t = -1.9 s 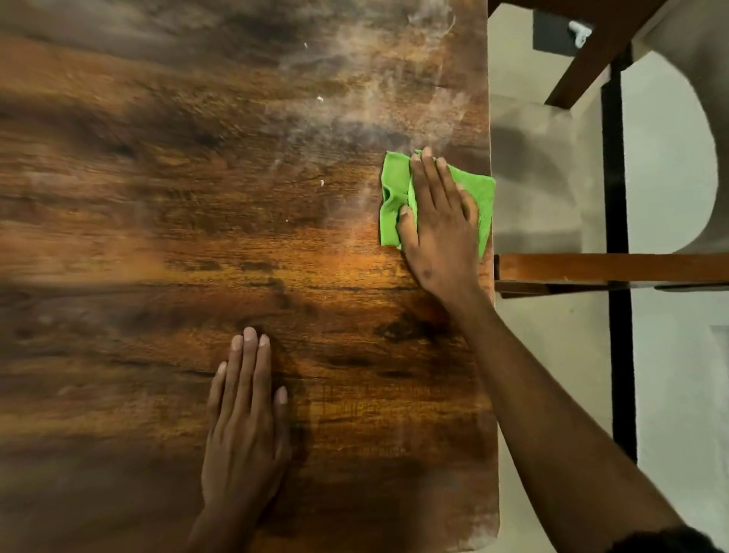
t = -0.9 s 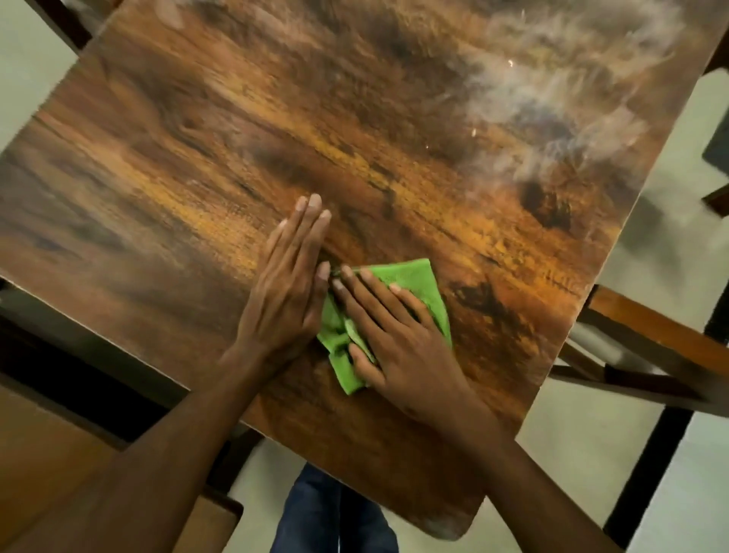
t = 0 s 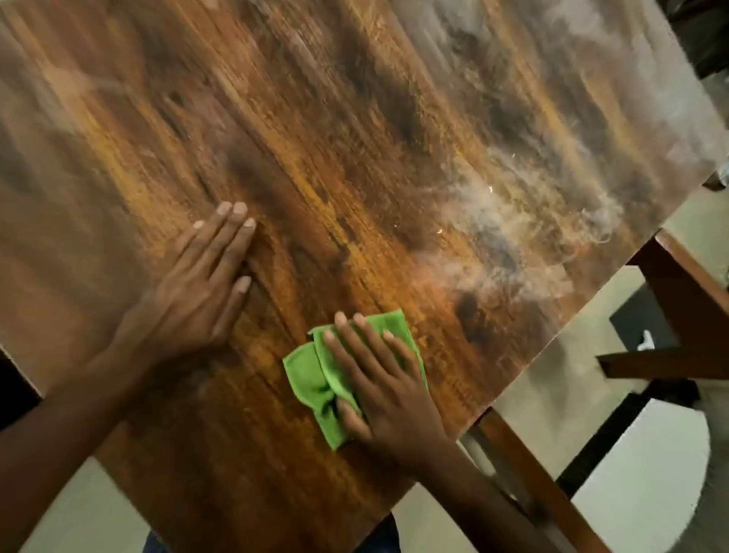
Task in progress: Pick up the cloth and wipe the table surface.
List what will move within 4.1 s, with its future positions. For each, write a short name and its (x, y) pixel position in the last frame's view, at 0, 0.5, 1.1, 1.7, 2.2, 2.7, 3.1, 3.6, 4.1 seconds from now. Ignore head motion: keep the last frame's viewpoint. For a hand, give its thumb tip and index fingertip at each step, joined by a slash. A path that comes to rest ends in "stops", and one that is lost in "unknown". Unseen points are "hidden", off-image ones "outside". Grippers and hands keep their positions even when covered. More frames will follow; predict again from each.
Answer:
green cloth: (351, 371) (367, 294) (404, 235) (458, 265) (508, 291) (454, 174) (533, 296) (480, 154) (547, 277)
left hand: (245, 272)/(245, 214) (211, 299)/(154, 269) (373, 345)/(339, 309) (376, 340)/(338, 307) (382, 342)/(343, 306) (383, 340)/(342, 307) (388, 342)/(348, 307) (374, 343)/(335, 309) (493, 267)/(466, 229)
right hand: (337, 392)/(335, 331) (362, 317)/(350, 259) (399, 254)/(393, 199) (456, 283)/(441, 233) (505, 305)/(492, 257) (452, 188)/(442, 140) (530, 313)/(511, 270) (480, 165)/(468, 129) (552, 290)/(534, 251)

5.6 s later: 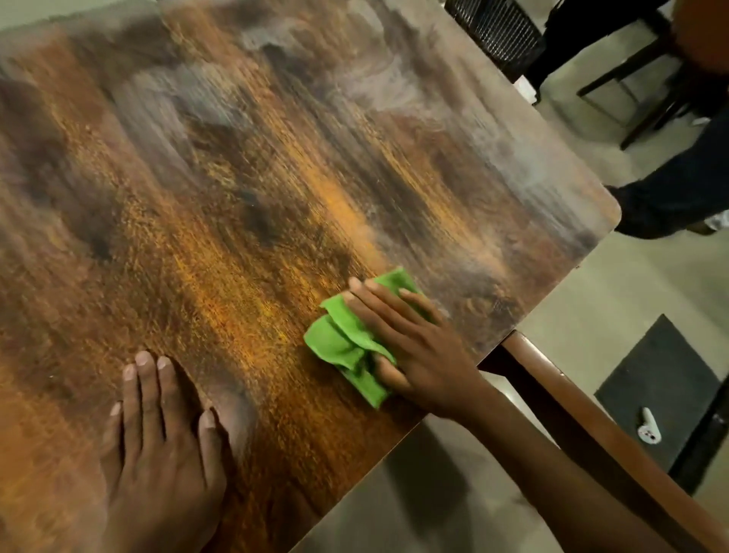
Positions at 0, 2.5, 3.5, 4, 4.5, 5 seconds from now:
green cloth: (364, 333) (402, 317) stops
right hand: (374, 350)/(357, 294) outside outside outside outside outside

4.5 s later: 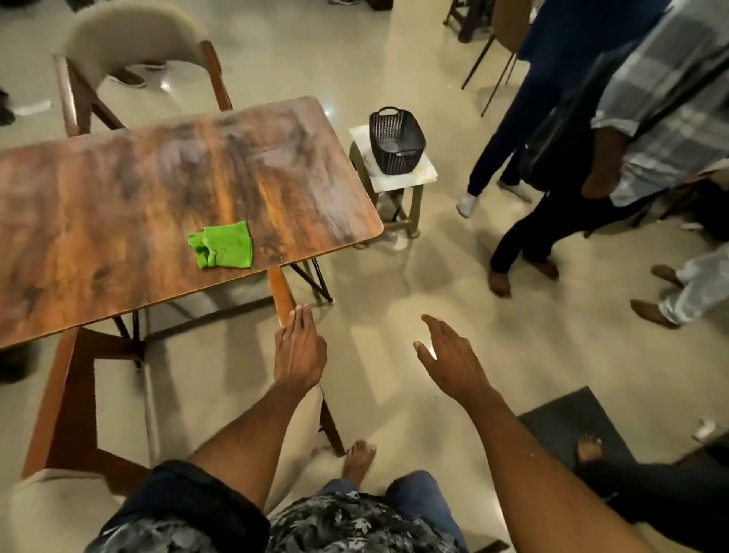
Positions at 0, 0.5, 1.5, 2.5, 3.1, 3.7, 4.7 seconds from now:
green cloth: (222, 246) (222, 246) (226, 243) (228, 246) (316, 186) (340, 185) (293, 141)
left hand: (315, 338)/(303, 306) (309, 283)/(286, 260) (230, 231)/(210, 221) (227, 236)/(212, 236) (280, 210)/(266, 198) stops
right hand: (421, 341)/(428, 318) (408, 265)/(406, 245) (302, 216)/(295, 204) (222, 247)/(212, 230) (303, 193)/(302, 173) (330, 193)/(326, 175) (285, 147)/(281, 133)

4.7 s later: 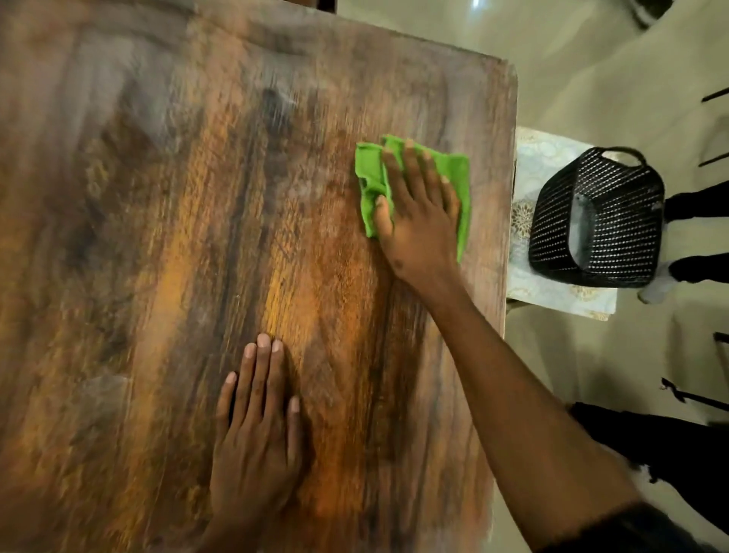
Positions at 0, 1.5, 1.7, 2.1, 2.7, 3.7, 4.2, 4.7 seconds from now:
green cloth: (412, 194) (186, 44) (294, 54) (191, 192) (415, 450) (338, 327) (430, 499) (430, 494)
left hand: (291, 401)/(274, 348) (324, 392)/(314, 354) (291, 387)/(288, 353) (281, 389)/(256, 343) (288, 399)/(261, 348) (287, 398)/(262, 347) (284, 403)/(262, 352) outside/(421, 513)
right hand: (384, 202)/(393, 154) (137, 48)/(139, 5) (249, 51)/(265, 7) (165, 221)/(141, 173) (382, 475)/(381, 415) (309, 352)/(304, 295) (392, 527)/(398, 458) outside/(497, 520)

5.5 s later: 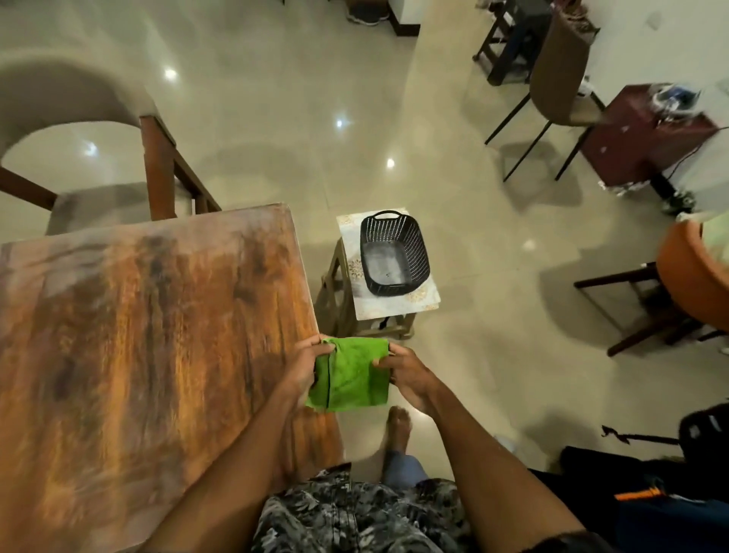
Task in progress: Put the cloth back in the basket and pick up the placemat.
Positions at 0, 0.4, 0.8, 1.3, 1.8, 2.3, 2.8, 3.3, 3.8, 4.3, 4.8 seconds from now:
green cloth: (350, 372) (400, 325) (410, 324) (403, 276) (395, 265) (389, 260) (389, 260) (389, 260) (439, 262) (419, 243) (395, 220)
black plastic basket: (394, 253) (394, 253) (394, 253) (394, 253) (394, 253) (394, 253) (394, 253) (394, 257) (454, 258) hidden hidden
white floral placemat: (387, 267) (387, 267) (387, 267) (387, 267) (387, 267) (387, 267) (387, 267) (387, 267) (366, 235) hidden hidden
left hand: (331, 353)/(337, 350) (367, 306)/(379, 304) (401, 320)/(387, 318) (389, 280)/(384, 266) (386, 267)/(379, 259) (368, 255)/(365, 251) (351, 278)/(348, 279) (355, 295)/(350, 301) (351, 259)/(349, 259) unknown
right hand: (370, 367)/(366, 351) (411, 310)/(405, 303) (422, 303)/(417, 300) (425, 269)/(414, 257) (411, 256)/(403, 250) (416, 250)/(408, 238) (420, 259)/(425, 243) (425, 262)/(424, 254) (475, 271)/(477, 267) unknown

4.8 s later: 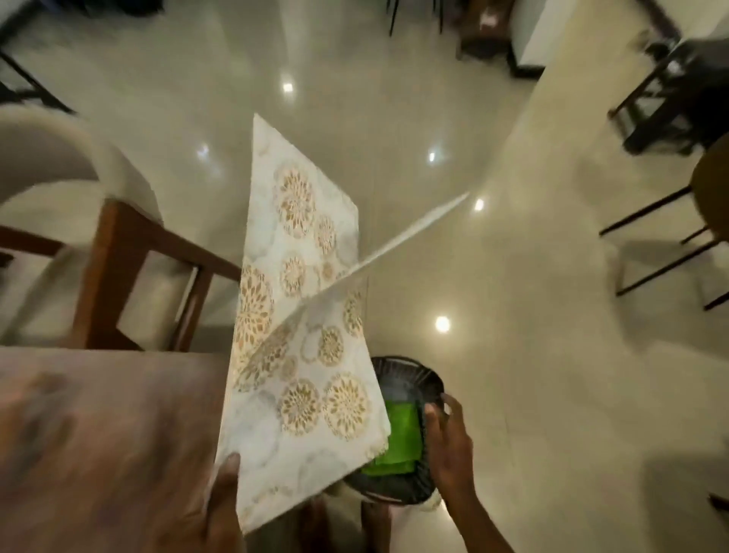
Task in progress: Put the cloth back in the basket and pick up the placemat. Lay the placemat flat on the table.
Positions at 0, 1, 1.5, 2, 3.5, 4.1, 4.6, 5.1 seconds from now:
white floral placemat: hidden hidden hidden (17, 543) outside outside outside outside

